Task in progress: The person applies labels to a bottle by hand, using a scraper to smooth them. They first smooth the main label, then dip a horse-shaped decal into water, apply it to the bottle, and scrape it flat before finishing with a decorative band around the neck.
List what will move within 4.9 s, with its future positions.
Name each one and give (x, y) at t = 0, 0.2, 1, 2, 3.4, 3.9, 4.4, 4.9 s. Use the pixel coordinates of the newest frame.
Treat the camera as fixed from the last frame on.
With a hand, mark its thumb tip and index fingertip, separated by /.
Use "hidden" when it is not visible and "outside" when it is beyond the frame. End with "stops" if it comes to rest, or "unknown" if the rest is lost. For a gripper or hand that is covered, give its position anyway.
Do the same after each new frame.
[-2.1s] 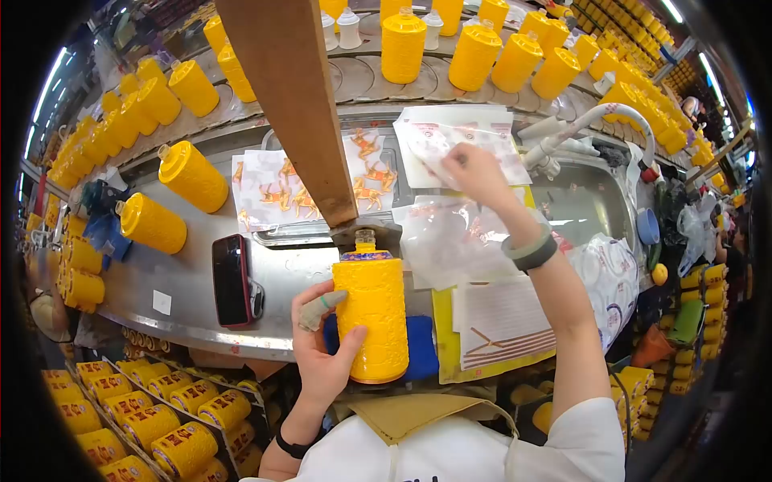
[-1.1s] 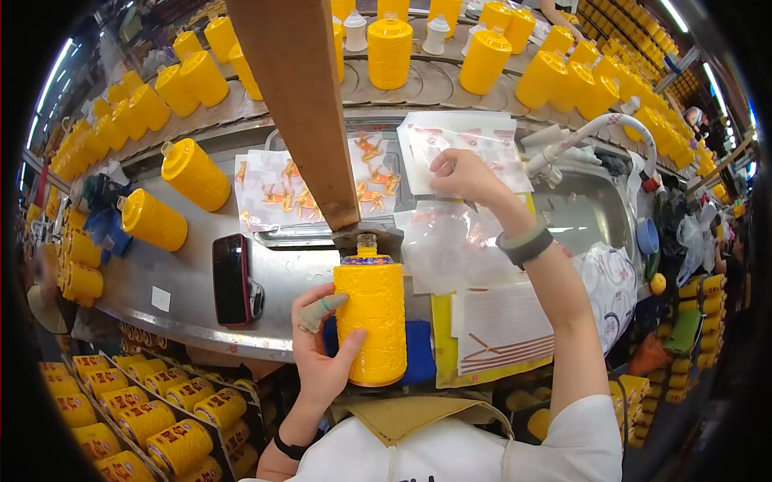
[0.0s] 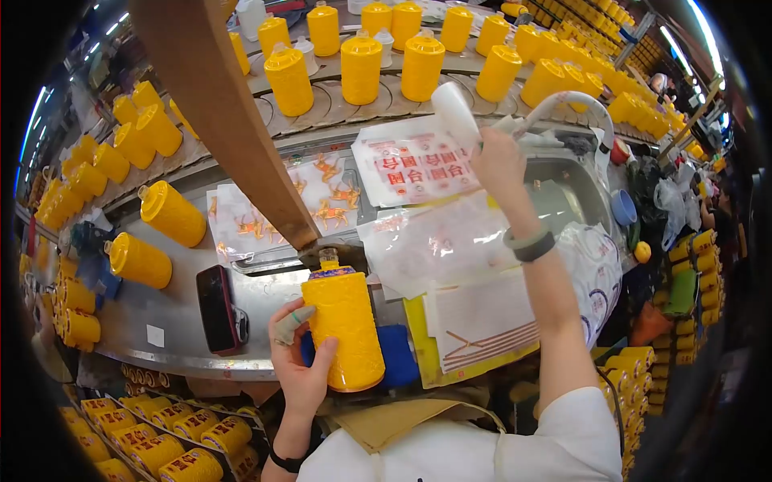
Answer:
white translucent cover sheet: (456, 116) (502, 135) hidden hidden hidden hidden hidden hidden
red Chinese character decal: hidden hidden hidden hidden (341, 340) (343, 324) stops
green and black scraper: hidden hidden hidden hidden (380, 297) (373, 275) (384, 276) (387, 305)
left hand: (333, 340)/(310, 311) (330, 338)/(310, 309) (315, 331)/(300, 304) (326, 337)/(308, 309) (317, 325)/(302, 284) (347, 343)/(309, 281) (335, 335)/(305, 278) (328, 314)/(309, 275)
right hand: (473, 149)/(479, 146) (527, 155)/(528, 140) (614, 329)/(617, 334) (501, 171)/(501, 177) (346, 303)/(338, 301) (331, 283)/(345, 267) (341, 279)/(346, 266) (347, 306)/(354, 268)

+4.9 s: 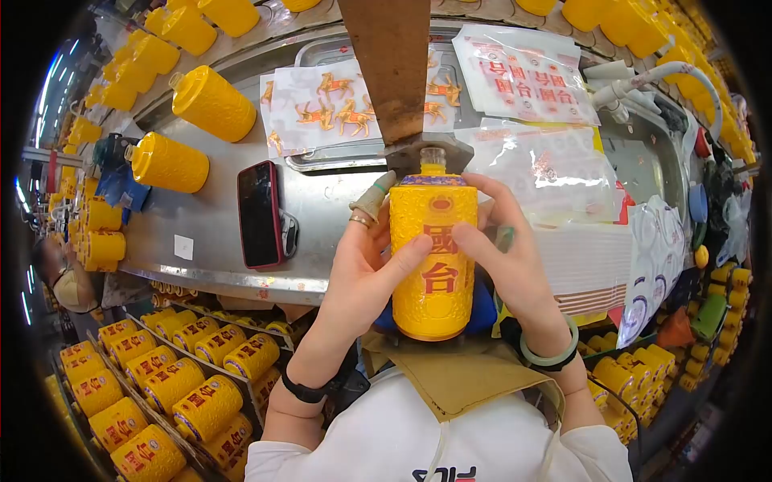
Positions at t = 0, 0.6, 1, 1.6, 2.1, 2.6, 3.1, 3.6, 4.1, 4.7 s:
green and black scraper: (503, 239) (505, 241) (505, 242) (504, 240) (508, 235) (519, 199) (531, 154) (456, 204) (526, 180) (500, 247)
right hand: (453, 231)/(463, 182) (456, 235)/(464, 183) (452, 237)/(464, 182) (451, 237)/(464, 182) (458, 230)/(466, 181) (474, 222)/(473, 180) (536, 157)/(534, 121) (471, 189)/(447, 161) (525, 178)/(526, 149) (456, 259)/(470, 197)

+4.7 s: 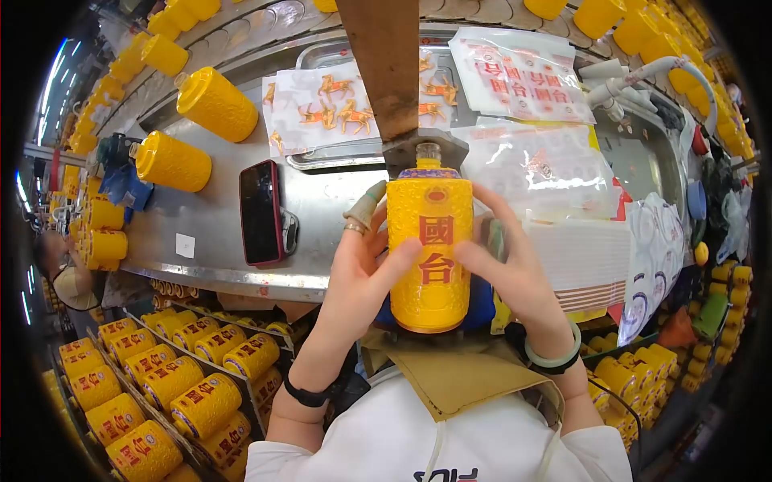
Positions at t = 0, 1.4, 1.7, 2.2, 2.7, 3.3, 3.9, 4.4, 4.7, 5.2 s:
green and black scraper: (496, 239) (452, 313) (444, 345) (487, 231) (507, 238) (499, 242) (491, 233) (400, 214) (430, 229) (472, 252)
left hand: (417, 240)/(387, 184) (398, 246)/(393, 200) (410, 247)/(395, 199) (437, 261)/(407, 205) (426, 254)/(400, 199) (426, 253)/(397, 199) (381, 235)/(393, 208) (347, 230)/(379, 201) (331, 228)/(362, 198) (352, 224)/(380, 194)
right hand: (452, 250)/(466, 191) (461, 345)/(445, 340) (461, 350)/(447, 348) (490, 232)/(503, 201) (480, 243)/(487, 211) (460, 271)/(472, 224) (503, 234)/(501, 203) (428, 247)/(400, 222) (416, 332)/(400, 323) (471, 264)/(478, 246)

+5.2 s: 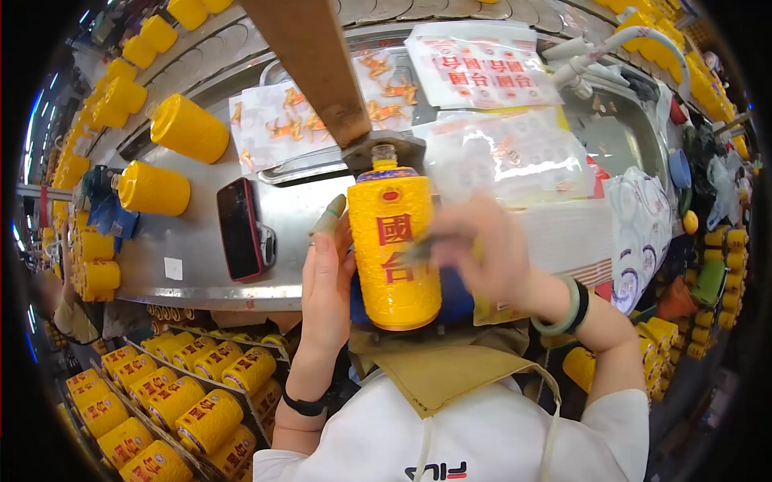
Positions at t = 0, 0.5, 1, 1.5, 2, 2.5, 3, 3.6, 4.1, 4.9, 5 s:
green and black scraper: (432, 247) (524, 200) (585, 151) (554, 205) (458, 327) (465, 266) (460, 268) (463, 267) (462, 267) (447, 251) (439, 264)
left hand: (314, 231)/(343, 199) (321, 233)/(352, 202) (325, 234)/(354, 204) (324, 245)/(349, 211) (412, 338)/(352, 229) (400, 314)/(353, 233) (414, 321)/(359, 237) stops
right hand: (434, 259)/(436, 240) (515, 202)/(511, 179) (581, 154)/(571, 138) (575, 127)/(581, 124) (455, 321)/(441, 309) (418, 278)/(442, 258) (410, 285)/(435, 262) (413, 283)/(435, 260) (412, 286)/(435, 260) (465, 254)/(455, 222) (457, 267)/(435, 243)

